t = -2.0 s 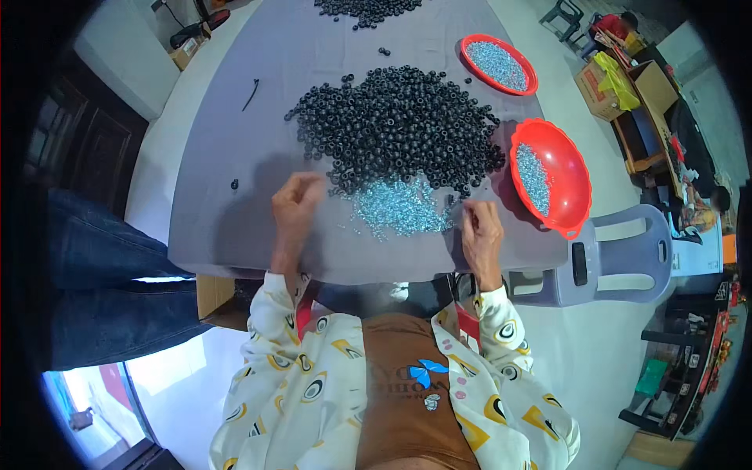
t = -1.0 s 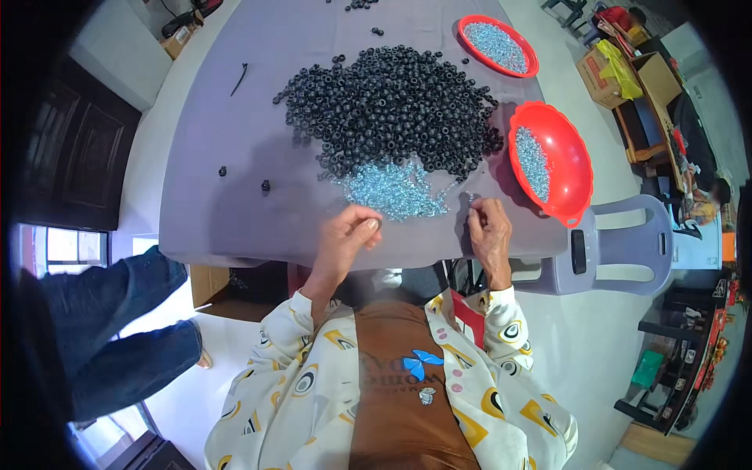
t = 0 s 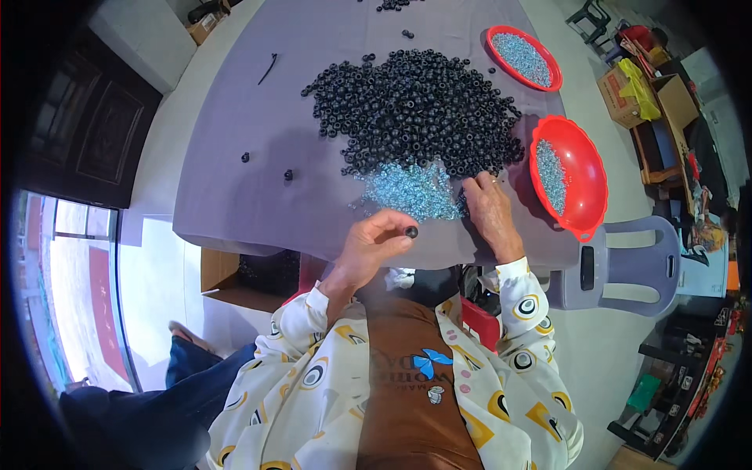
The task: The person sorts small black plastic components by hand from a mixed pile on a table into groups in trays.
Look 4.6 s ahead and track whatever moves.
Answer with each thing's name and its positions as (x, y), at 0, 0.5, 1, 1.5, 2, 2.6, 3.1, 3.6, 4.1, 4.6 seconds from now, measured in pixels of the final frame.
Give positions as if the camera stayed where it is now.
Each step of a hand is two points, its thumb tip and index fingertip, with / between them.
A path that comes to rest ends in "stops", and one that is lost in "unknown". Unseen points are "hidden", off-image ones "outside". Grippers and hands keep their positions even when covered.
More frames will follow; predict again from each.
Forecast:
black plastic cap: (411, 231) (406, 232) (398, 226) (411, 229) (410, 179) (377, 190) (376, 203) (378, 213) (406, 231) hidden
left hand: (410, 240)/(411, 230) (408, 242)/(405, 229) (390, 226)/(400, 221) (409, 236)/(410, 224) (408, 185)/(409, 178) (374, 196)/(377, 186) (374, 209)/(375, 199) (374, 219)/(377, 209) (404, 239)/(408, 226) (397, 236)/(404, 224)
right hand: (471, 192)/(473, 188) (479, 188)/(481, 182) (436, 220)/(434, 215) (437, 225)/(437, 220) (475, 176)/(471, 176) (408, 242)/(402, 231) (424, 229)/(418, 218) (392, 234)/(393, 223) (417, 238)/(424, 234) (413, 250)/(411, 232)

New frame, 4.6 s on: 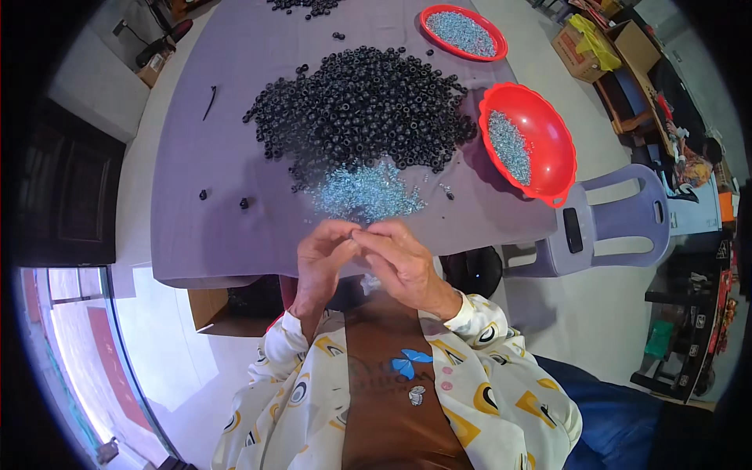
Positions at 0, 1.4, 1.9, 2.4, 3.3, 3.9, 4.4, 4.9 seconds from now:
black plastic cap: hidden (370, 245) (368, 244) (372, 240) (367, 249) (258, 226) (197, 211) (197, 211)
left hand: (355, 244)/(358, 230) (378, 250)/(376, 239) (377, 248)/(376, 240) (377, 245)/(379, 239) (366, 250)/(369, 243) (209, 210)/(204, 205) (262, 158)/(260, 153) (268, 153)/(262, 152)
right hand: (370, 255)/(363, 238) (389, 232)/(391, 231) (390, 240)/(389, 234) (389, 240)/(389, 234) (371, 252)/(374, 244) (389, 232)/(397, 207) (418, 228)/(420, 212) (422, 218)/(421, 211)

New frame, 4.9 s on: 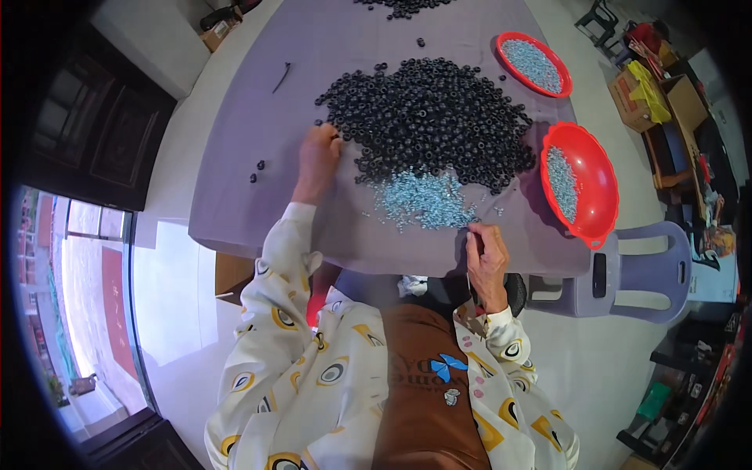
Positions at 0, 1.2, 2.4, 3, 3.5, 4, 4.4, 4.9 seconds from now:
small black plastic insert: hidden hidden hidden hidden (460, 230) (440, 244) (442, 243) hidden
left hand: (338, 139)/(332, 136) (431, 243)/(434, 238) (432, 257)/(430, 246) (427, 259)/(429, 254) (430, 248)/(430, 240) (432, 250)/(431, 241) (433, 249)/(436, 243) (432, 253)/(437, 248)
right hand: (474, 235)/(475, 228) (490, 199)/(493, 196) (442, 256)/(439, 246) (489, 206)/(489, 197) (459, 235)/(461, 227) (441, 251)/(445, 242) (447, 248)/(450, 238) (436, 257)/(445, 241)

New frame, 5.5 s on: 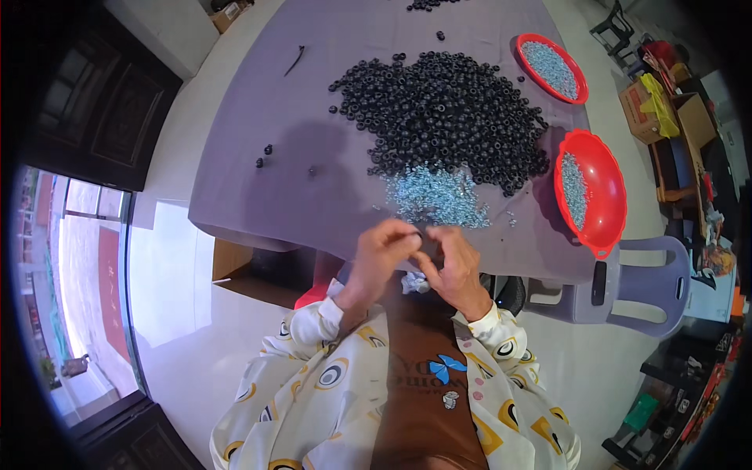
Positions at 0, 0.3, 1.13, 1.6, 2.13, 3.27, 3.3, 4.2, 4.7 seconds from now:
black plastic cap: (417, 235) (287, 166) stops
black plastic cap: hidden hidden hidden hidden hidden (442, 242) (442, 243) (447, 237) (436, 216)
left hand: (412, 239)/(414, 234) (284, 170)/(283, 162) (376, 157)/(378, 149) (356, 156)/(357, 147) (372, 151)/(371, 144) (441, 251)/(441, 238) (441, 250)/(440, 236) (437, 242)/(446, 231) (434, 222)/(436, 214)
right hand: (422, 250)/(433, 237) (495, 225)/(508, 209) (512, 214)/(515, 207) (524, 209)/(526, 206) (509, 219)/(510, 213) (459, 245)/(462, 239) (459, 245)/(461, 239) (455, 238)/(457, 239) (506, 221)/(506, 221)

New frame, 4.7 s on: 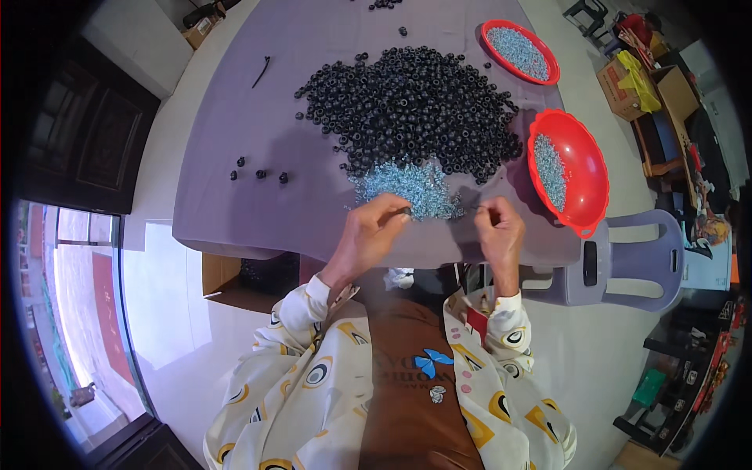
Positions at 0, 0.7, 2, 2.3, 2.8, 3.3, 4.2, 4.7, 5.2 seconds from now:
black plastic cap: (407, 211) (414, 215) (418, 239) (420, 261) (418, 258) (409, 234) (405, 233) (415, 235) hidden
small black plastic insert: hidden hidden hidden hidden hidden (482, 180) (416, 232) hidden hidden
left hand: (405, 218)/(406, 210) (402, 211)/(413, 210) (419, 249)/(421, 230) (416, 270)/(427, 253) (415, 265)/(422, 253) (404, 237)/(414, 228) (409, 239)/(411, 229) (409, 238)/(414, 231) (400, 240)/(407, 233)
right hand: (480, 209)/(480, 209) (429, 224)/(433, 221) (427, 244)/(428, 241) (426, 261)/(435, 260) (489, 189)/(485, 182) (484, 185)/(484, 176) (418, 237)/(422, 232) (414, 241)/(420, 224) (406, 246)/(411, 238)

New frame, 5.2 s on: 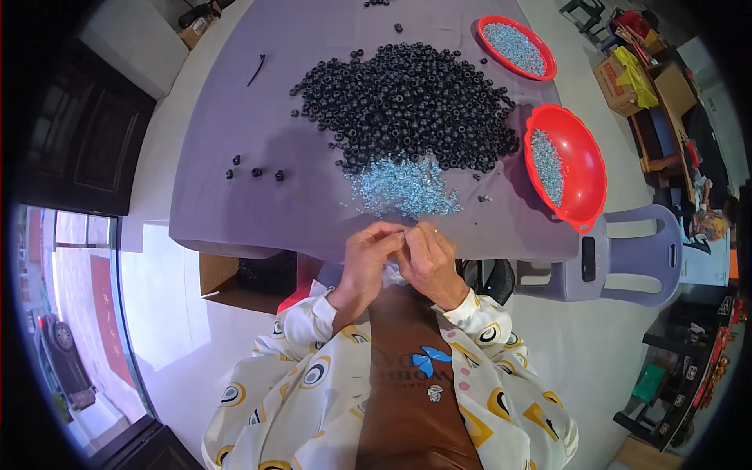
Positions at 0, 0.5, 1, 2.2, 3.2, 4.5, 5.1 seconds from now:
black plastic cap: hidden hidden hidden hidden (394, 214) (388, 244) hidden
left hand: (397, 235)/(403, 228) (279, 182)/(276, 174) (333, 173)/(334, 162) (342, 153)/(346, 146) (395, 224)/(393, 208) (388, 253)/(390, 240) (401, 245)/(403, 232)
right hand: (403, 242)/(407, 234) (483, 204)/(488, 186) (488, 198)/(493, 196) (482, 193)/(484, 192) (420, 219)/(420, 208) (402, 249)/(401, 238) (417, 253)/(414, 233)

